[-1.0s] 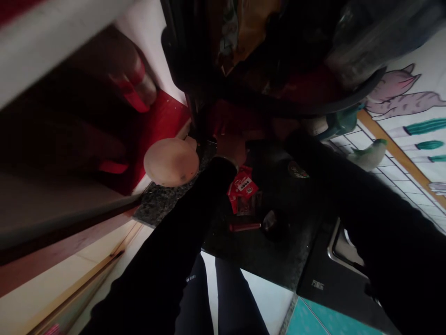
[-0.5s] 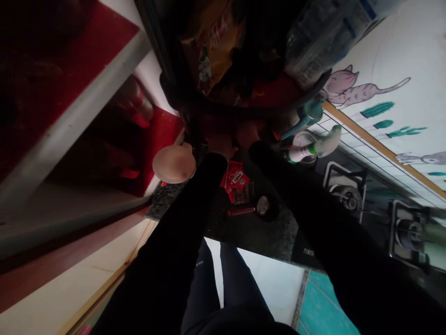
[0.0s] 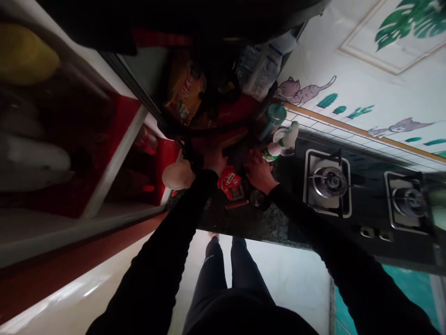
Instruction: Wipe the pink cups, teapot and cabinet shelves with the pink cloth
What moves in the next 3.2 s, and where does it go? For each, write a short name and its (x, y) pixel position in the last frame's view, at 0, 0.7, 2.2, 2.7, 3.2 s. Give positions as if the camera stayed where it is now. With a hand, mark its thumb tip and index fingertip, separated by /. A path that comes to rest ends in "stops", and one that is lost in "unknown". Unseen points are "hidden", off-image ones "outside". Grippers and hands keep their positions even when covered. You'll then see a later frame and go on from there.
pink cloth: (254, 159) (270, 170) stops
right hand: (246, 172)/(244, 165) (239, 187)/(236, 180) unknown

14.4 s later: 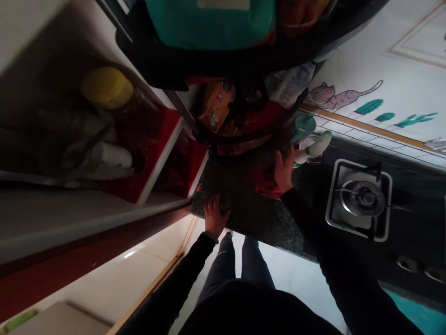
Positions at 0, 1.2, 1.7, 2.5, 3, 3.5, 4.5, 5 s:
pink cloth: (266, 181) (258, 175) (265, 154) (233, 171) (223, 170) (231, 167) (220, 175) (209, 170)
left hand: (228, 209)/(221, 193) (258, 117)/(260, 109) (237, 202)/(241, 199) (220, 181)/(215, 169) (212, 179)/(205, 168) (221, 171)/(218, 162) (214, 180)/(212, 172) (208, 183)/(206, 175)
right hand: (279, 153)/(287, 142) (259, 185)/(256, 178) (262, 158)/(266, 147) (254, 173)/(249, 167) (232, 172)/(227, 170) (237, 171)/(239, 164) (227, 176)/(222, 172) (214, 172)/(211, 167)

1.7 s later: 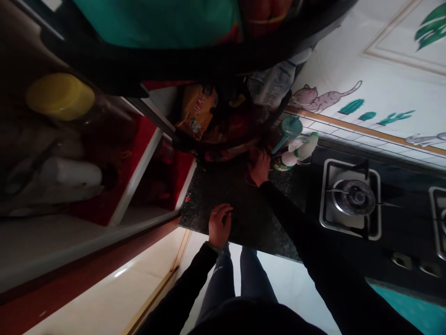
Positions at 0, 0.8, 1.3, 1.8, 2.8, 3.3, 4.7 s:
pink cloth: (254, 158) (223, 178) (212, 178) (221, 174) (210, 183) (198, 178) (219, 183)
left hand: (228, 212)/(232, 208) (209, 189)/(203, 178) (200, 189)/(192, 178) (210, 179)/(207, 169) (203, 189)/(200, 181) (196, 193)/(194, 184) (194, 217)/(193, 208)
right hand: (251, 163)/(255, 151) (244, 179)/(238, 173) (221, 179)/(216, 178) (227, 178)/(228, 170) (217, 184)/(211, 180) (202, 180)/(199, 175) (223, 185)/(218, 179)

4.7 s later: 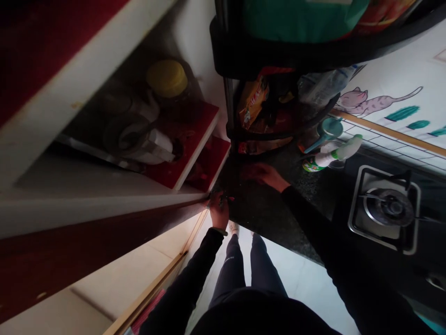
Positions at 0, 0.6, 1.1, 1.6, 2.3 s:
pink cloth: (249, 172) (284, 186) (301, 221) (325, 190) (300, 233)
right hand: (253, 174)/(249, 169) (288, 191)/(286, 182) (302, 214)/(296, 207) (322, 197)/(324, 187) (286, 236)/(288, 229)

